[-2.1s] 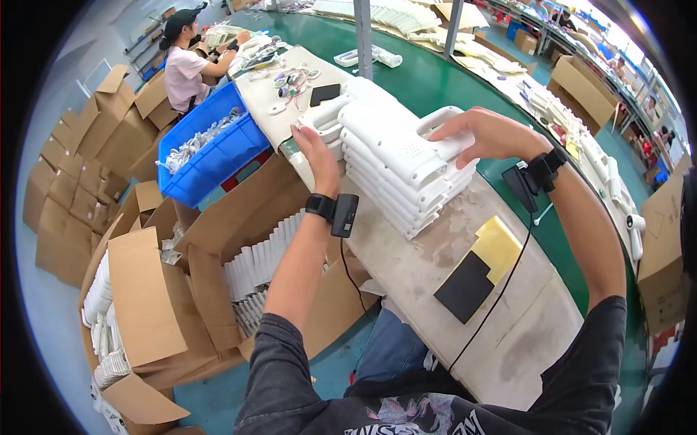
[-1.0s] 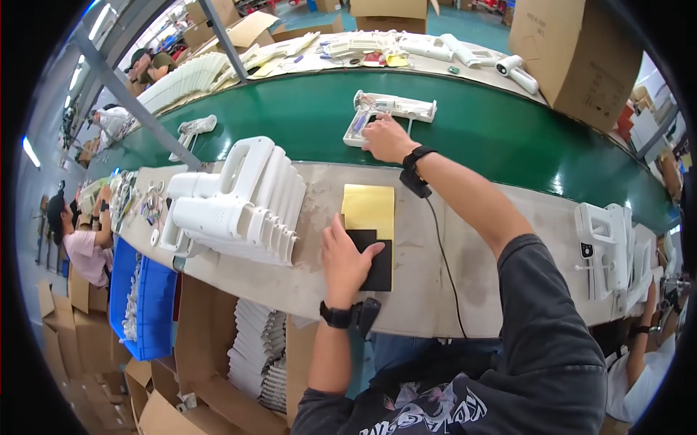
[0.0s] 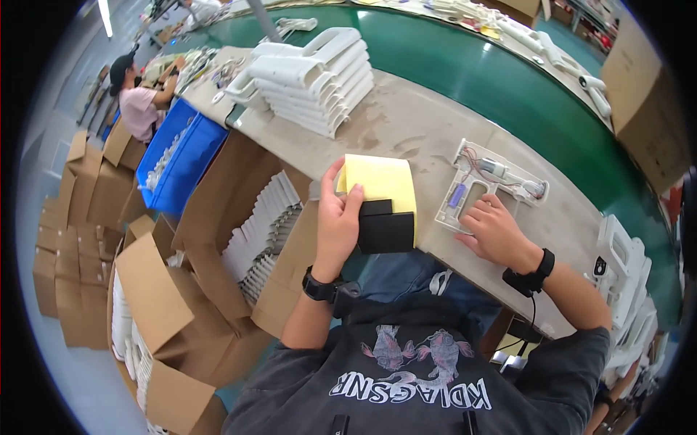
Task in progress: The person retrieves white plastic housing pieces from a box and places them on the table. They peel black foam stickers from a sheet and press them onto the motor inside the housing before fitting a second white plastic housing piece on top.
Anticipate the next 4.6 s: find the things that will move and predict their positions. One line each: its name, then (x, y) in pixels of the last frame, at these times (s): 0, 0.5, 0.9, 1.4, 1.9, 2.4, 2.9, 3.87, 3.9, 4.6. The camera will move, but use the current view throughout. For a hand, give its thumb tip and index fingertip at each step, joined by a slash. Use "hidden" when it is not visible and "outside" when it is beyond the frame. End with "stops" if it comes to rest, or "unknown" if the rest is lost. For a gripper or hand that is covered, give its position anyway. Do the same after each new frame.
yellow sheet of black foam stickers: (382, 203) (399, 219) (406, 211) (416, 205) (388, 212) (405, 197) (393, 215) (398, 156) (403, 148) (404, 118)
small black foam sticker: hidden hidden hidden (467, 170) (497, 165) (491, 167) stops
small black foam sticker: hidden hidden hidden hidden hidden hidden (426, 212) (453, 196) stops
left hand: (359, 185)/(344, 160) (389, 194)/(377, 173) (432, 226)/(408, 170) (417, 237)/(418, 211) (379, 234)/(374, 207) (411, 222)/(395, 193) (411, 251)/(403, 235) (395, 151)/(366, 109) (402, 146)/(372, 103) (331, 57)/(325, 53)
right hand: (462, 239)/(464, 226) (417, 235)/(409, 209) (442, 214)/(431, 200) (467, 181)/(461, 168) (497, 174)/(496, 158) (465, 196)/(459, 168) (434, 230)/(421, 205) (496, 194)/(477, 178) (499, 193)/(481, 177) (517, 193)/(507, 170)

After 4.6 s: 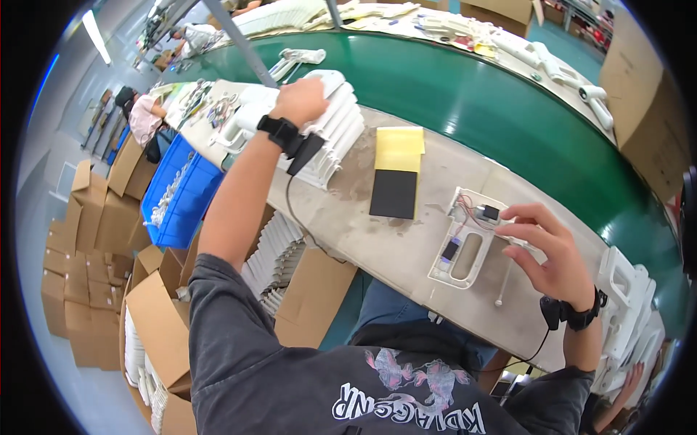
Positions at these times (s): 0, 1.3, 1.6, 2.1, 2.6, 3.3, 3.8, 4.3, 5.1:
white housing half with motor and wires: (473, 228) (485, 230) (486, 229) (480, 233) (479, 231) (484, 235) (466, 312) (465, 320) (458, 330)
white housing cover: (300, 109) (493, 219) (494, 219) (487, 221) (485, 221) (489, 227) (474, 310) (468, 322) (454, 333)
left hand: (322, 99)/(316, 94) (455, 213)/(471, 172) (465, 219)/(476, 178) (461, 225)/(470, 185) (460, 226)/(468, 188) (483, 245)/(498, 203) (452, 334)/(461, 282) (465, 344)/(470, 306) (460, 354)/(461, 320)
right hand: (513, 253)/(503, 234) (533, 247)/(542, 206) (534, 249)/(540, 208) (531, 253)/(538, 212) (529, 250)/(534, 208) (530, 247)/(531, 207) (490, 309)/(487, 268) (477, 329)/(471, 292) (451, 340)/(450, 308)

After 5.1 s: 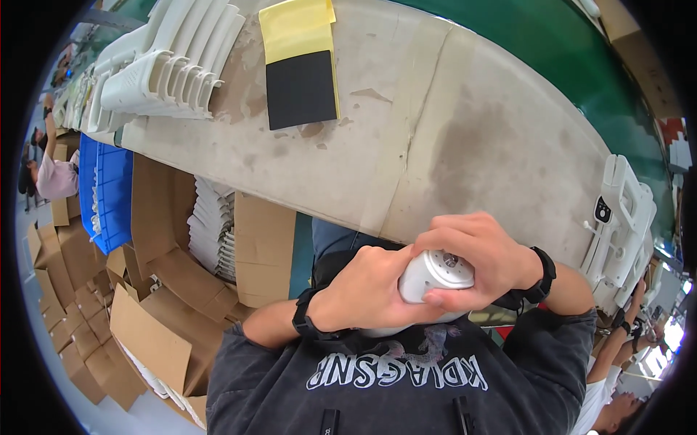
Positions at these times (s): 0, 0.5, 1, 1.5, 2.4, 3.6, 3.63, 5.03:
white housing half with motor and wires: (436, 274) (562, 193) (644, 266) (636, 264) hidden hidden hidden hidden
white housing cover: (430, 283) (566, 182) (646, 265) (639, 263) hidden hidden hidden hidden
left hand: (443, 309)/(437, 257) (388, 205)/(401, 171) (426, 197)/(438, 182) (405, 189)/(418, 175) (249, 214)/(254, 210) (244, 150)/(232, 153) (244, 150)/(230, 153) (236, 147)/(219, 161)
right hand: (427, 298)/(420, 252) (673, 225)/(656, 204) (642, 294)/(639, 284) (630, 302)/(619, 292) (260, 205)/(225, 199) (230, 194)/(231, 196) stops

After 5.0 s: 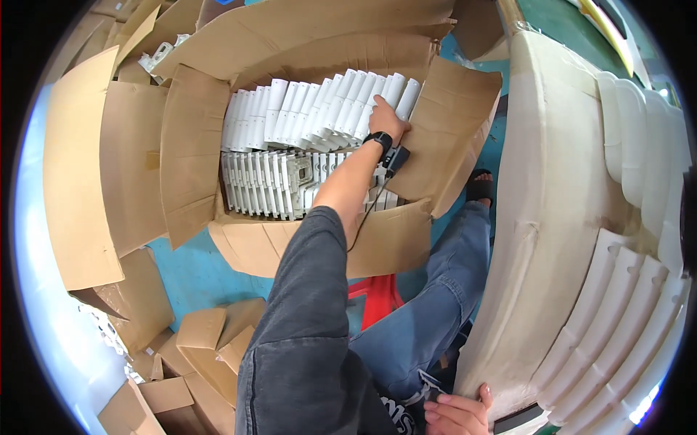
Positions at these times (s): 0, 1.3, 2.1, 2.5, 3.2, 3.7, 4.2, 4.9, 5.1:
bunch of white housing covers: (399, 100) outside outside outside outside outside outside stops
bunch of white housing covers: (370, 98) (370, 98) (370, 98) (370, 98) (370, 98) (370, 98) (370, 98) (375, 97) (387, 99)
left hand: (407, 126)/(378, 101) outside/(367, 404) outside/(474, 416) outside/(498, 411) (500, 425)/(518, 370) (512, 434)/(512, 378) (454, 389)/(461, 333) (387, 122)/(353, 99) (398, 125)/(367, 108)
right hand: (432, 418)/(428, 415) (567, 399)/(593, 386) outside outside/(499, 433) (514, 431)/(520, 394) (512, 413)/(547, 392) (523, 420)/(552, 396) (541, 402)/(548, 390) (538, 400)/(545, 389)

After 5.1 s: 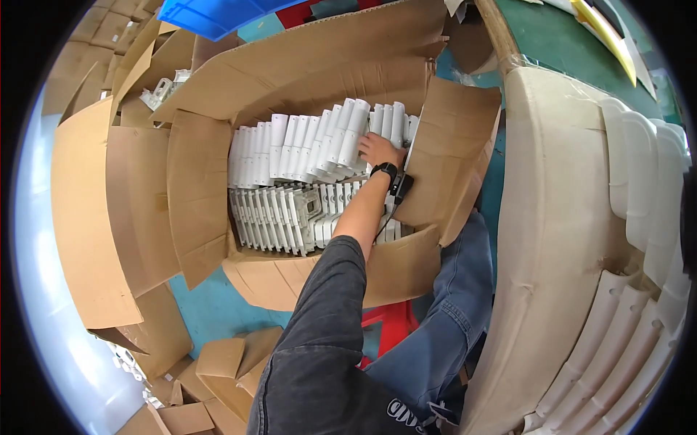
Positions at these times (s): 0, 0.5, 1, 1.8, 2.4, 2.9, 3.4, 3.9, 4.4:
bunch of white housing covers: (387, 125) (383, 125) (264, 142) outside outside outside outside outside (575, 429)
left hand: (400, 151)/(367, 136) (396, 153)/(359, 128) (254, 159)/(230, 121) unknown
right hand: (553, 414)/(561, 403) (549, 419)/(558, 406) (554, 433)/(567, 417) outside outside outside outside (595, 432)/(603, 395) (614, 382)/(617, 349)

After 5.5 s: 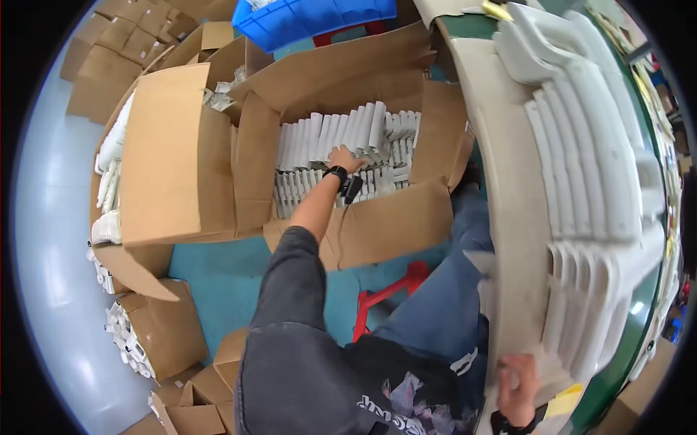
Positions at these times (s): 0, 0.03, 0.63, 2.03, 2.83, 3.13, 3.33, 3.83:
bunch of white housing covers: (365, 128) (365, 128) (370, 124) (259, 149) outside outside hidden (603, 428)
left hand: (367, 163)/(345, 149) (371, 159)/(348, 146) (382, 143)/(350, 131) (225, 182)/(240, 168) outside/(579, 404) outside/(594, 393) outside/(610, 400) outside/(620, 373)
right hand: (504, 371)/(505, 367) (501, 367)/(502, 362) (491, 393)/(489, 387) (480, 361)/(485, 350) unknown

